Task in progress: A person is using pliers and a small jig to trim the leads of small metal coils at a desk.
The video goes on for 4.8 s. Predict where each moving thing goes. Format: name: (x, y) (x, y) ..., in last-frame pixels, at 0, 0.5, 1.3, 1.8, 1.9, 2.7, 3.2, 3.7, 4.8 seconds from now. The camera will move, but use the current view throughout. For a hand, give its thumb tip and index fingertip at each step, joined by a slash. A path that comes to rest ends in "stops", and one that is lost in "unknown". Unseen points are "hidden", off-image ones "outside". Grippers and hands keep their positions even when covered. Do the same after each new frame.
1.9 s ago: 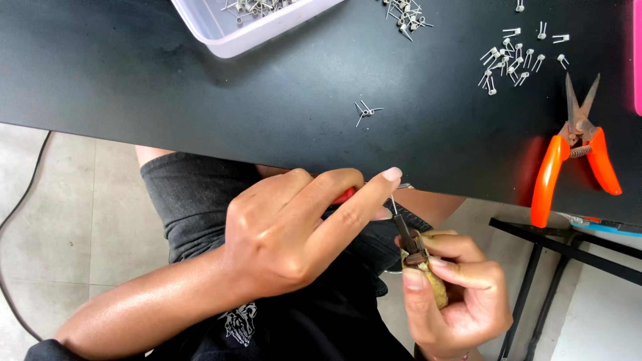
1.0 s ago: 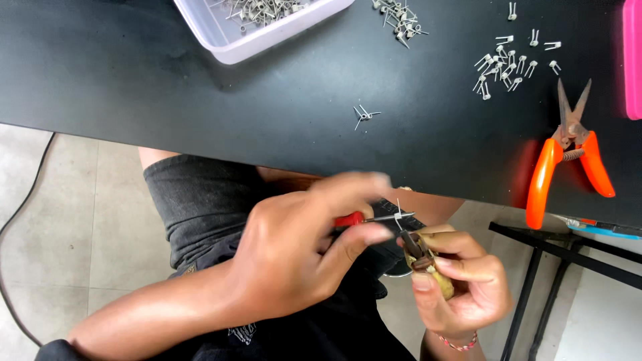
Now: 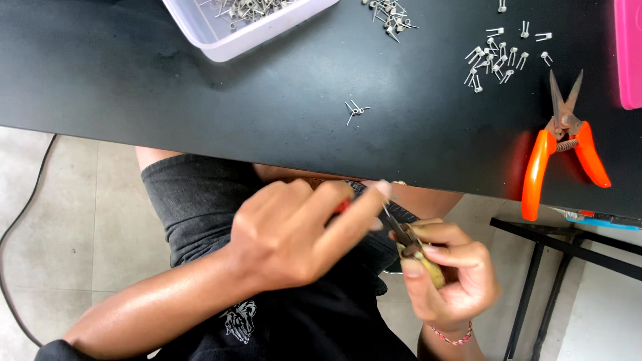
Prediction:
pliers with yellow wrapped handles: (413, 250) (414, 244) (414, 248) (413, 251) (415, 257) (415, 276) (426, 282) (380, 285) (439, 260)
red-handled rod jig: (344, 206) (397, 195) (401, 197) (395, 199) (347, 203) (352, 218) (404, 298) (369, 262) (379, 283)
small metal coil spring: (385, 203) (390, 198) (393, 201) (387, 201) (390, 205) (391, 224) (395, 297) (348, 279) (361, 282)
left hand: (363, 206)/(385, 185) (379, 211)/(384, 190) (388, 208)/(393, 190) (373, 200)/(380, 163) (381, 205)/(382, 194) (370, 210)/(373, 219) (380, 291)/(384, 278) (366, 267)/(362, 267) (363, 263)/(362, 270)
right hand: (409, 264)/(432, 257) (413, 255)/(436, 252) (412, 261)/(436, 258) (409, 263)/(434, 259) (411, 269)/(436, 265) (421, 287)/(437, 281) (437, 301)/(443, 279) (392, 294)/(374, 250) (453, 272)/(461, 270)

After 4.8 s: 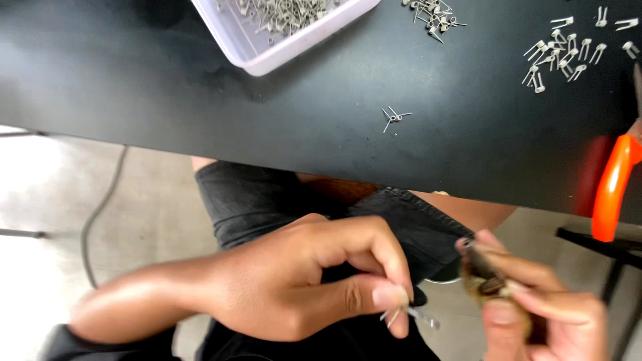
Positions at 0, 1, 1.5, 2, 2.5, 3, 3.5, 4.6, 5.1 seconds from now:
pliers with yellow wrapped handles: (491, 287) (457, 299) (454, 305) (465, 302) (484, 303) (493, 341) outside (496, 358) (450, 254)
red-handled rod jig: (417, 315) (390, 230) (383, 236) (396, 241) (375, 270) (415, 317) (409, 305) (383, 283) (358, 281)
small metal coil spring: (397, 312) (433, 270) (448, 254) hidden hidden hidden hidden (428, 317) (430, 316)
left hand: (399, 293)/(399, 297) (417, 236)/(399, 248) (442, 237)/(425, 246) (437, 251)/(424, 258) (405, 300)/(423, 267) outside/(461, 338) outside/(468, 346) (407, 334)/(452, 314) (405, 301)/(428, 300)
right hand: (507, 302)/(517, 300) (462, 318)/(494, 316) (456, 325)/(491, 317) (464, 323)/(502, 322) (502, 329)/(526, 321) outside (461, 354)/outside (445, 337)/(477, 325) (425, 243)/(434, 224)

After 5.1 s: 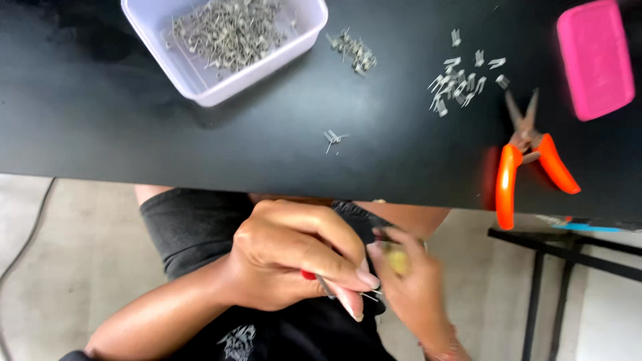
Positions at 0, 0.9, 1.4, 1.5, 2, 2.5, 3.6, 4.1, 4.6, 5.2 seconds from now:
pliers with yellow wrapped handles: (395, 257) (370, 264) stops
red-handled rod jig: (311, 275) (358, 225) (392, 187) (392, 186) (394, 186) (372, 180) (294, 238) (303, 247) (308, 249) (291, 240)
orange-handled snips: (527, 149) (541, 164) (428, 228) (428, 228) (432, 231) (547, 173) (524, 153) stops
small metal coil spring: (371, 294) (414, 234) (442, 183) (443, 183) (448, 187) hidden (363, 170) (431, 120) stops
left hand: (350, 284)/(369, 281) (410, 218)/(423, 226) (423, 165)/(446, 181) (425, 165)/(446, 181) (432, 164)/(447, 180) (361, 169)/(389, 167) (334, 212)/(346, 204) (341, 225)/(356, 218) (345, 230)/(359, 224) (329, 223)/(339, 205)
right hand: (373, 249)/(379, 231) (533, 185)/(572, 147) (435, 265)/(458, 210) (434, 266)/(456, 213) (440, 270)/(462, 213) (528, 172)/(609, 144) (378, 174)/(370, 157) (382, 188)/(373, 173) (392, 148)/(378, 143) (352, 137)/(347, 134)

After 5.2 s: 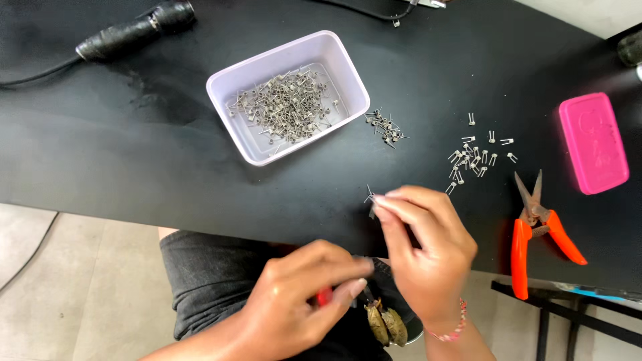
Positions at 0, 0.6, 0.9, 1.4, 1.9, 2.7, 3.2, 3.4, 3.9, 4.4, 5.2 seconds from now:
pliers with yellow wrapped handles: (380, 316) (380, 316) (380, 316) (375, 305) (425, 332) (416, 310) (411, 318) (418, 317) (409, 320) stops
red-handled rod jig: (324, 297) (346, 302) (350, 297) (403, 265) (354, 278) (348, 274) (395, 259) (335, 272) (389, 263) stops
small metal coil spring: (374, 198) (400, 298) (398, 300) (397, 266) (403, 267) (392, 262) (387, 260) (380, 262) (383, 267) (390, 274) (388, 272)
left hand: (359, 283)/(371, 267) (370, 307)/(372, 302) (390, 303)/(378, 287) (390, 265)/(387, 270) (393, 271)/(395, 268) (381, 269)/(385, 267) (365, 256)/(384, 251) (367, 267)/(371, 259) (367, 276)/(386, 269) (372, 281)/(390, 276) (369, 275)/(385, 276)
right hand: (383, 203)/(379, 201) (405, 298)/(396, 293) (409, 306)/(387, 285) (366, 304)/(382, 304) (437, 348)/(439, 314) (416, 322)/(432, 322) (405, 328)/(425, 331) (421, 330)/(435, 325) (414, 333)/(429, 328) (423, 336)/(432, 323) (409, 334)/(430, 329)

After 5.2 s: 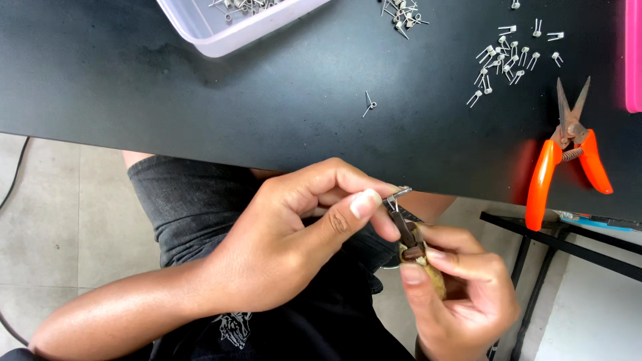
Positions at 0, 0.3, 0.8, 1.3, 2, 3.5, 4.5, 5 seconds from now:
pliers with yellow wrapped handles: (413, 254) (414, 254) (413, 257) (413, 258) (424, 261) (417, 255) (414, 253) (419, 268)
red-handled rod jig: (401, 192) (398, 182) (402, 185) (393, 186) (349, 226) (348, 217) (389, 202) (346, 210)
small metal coil spring: (391, 200) (389, 185) (393, 186) (381, 188) (402, 215) (396, 207) (387, 203) (394, 212)
left hand: (370, 202)/(390, 204) (377, 193)/(387, 170) (386, 191)/(383, 180) (369, 186)/(379, 182) (389, 233)/(400, 200) (380, 216)/(393, 191) (364, 191)/(402, 195) (387, 211)/(385, 206)
right hand: (411, 269)/(436, 263) (407, 265)/(436, 268) (409, 269)/(435, 272) (406, 269)/(432, 273) (420, 275)/(447, 267) (411, 269)/(439, 262) (408, 264)/(434, 262) (417, 279)/(443, 277)

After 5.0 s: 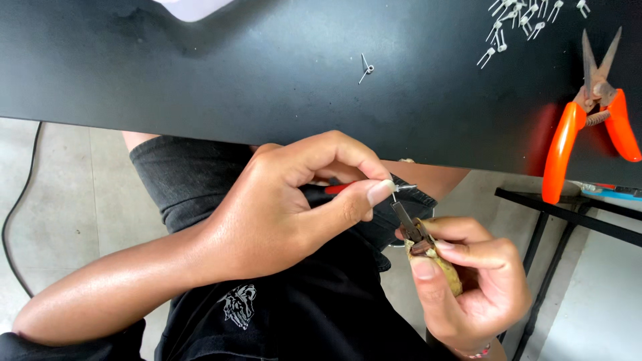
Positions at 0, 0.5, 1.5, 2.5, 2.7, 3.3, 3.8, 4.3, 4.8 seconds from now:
pliers with yellow wrapped handles: (422, 249) (422, 263) (385, 276) (375, 279) (378, 278) (380, 274) (398, 275) (423, 243) (404, 275)
red-handled rod jig: (339, 189) (344, 209) (353, 326) (346, 291) (346, 290) (348, 287) (345, 292) (314, 243) (302, 227)
small metal coil spring: (394, 190) (394, 205) (347, 320) (329, 277) (332, 277) (334, 270) (349, 275) (346, 271) hidden
left hand: (383, 189)/(382, 184) (360, 191)/(377, 205) (330, 299)/(344, 289) (325, 267)/(330, 268) (325, 271)/(327, 264) (328, 256)/(329, 263) (332, 264)/(339, 272) (334, 259)/(356, 203) (354, 235)/(344, 258)
right hand: (420, 260)/(448, 257) (429, 272)/(448, 268) (410, 287)/(377, 238) (380, 289)/(359, 278) (389, 280)/(377, 249) (402, 278)/(386, 248) (421, 295)/(407, 267) (436, 252)/(438, 245) (419, 291)/(426, 277)

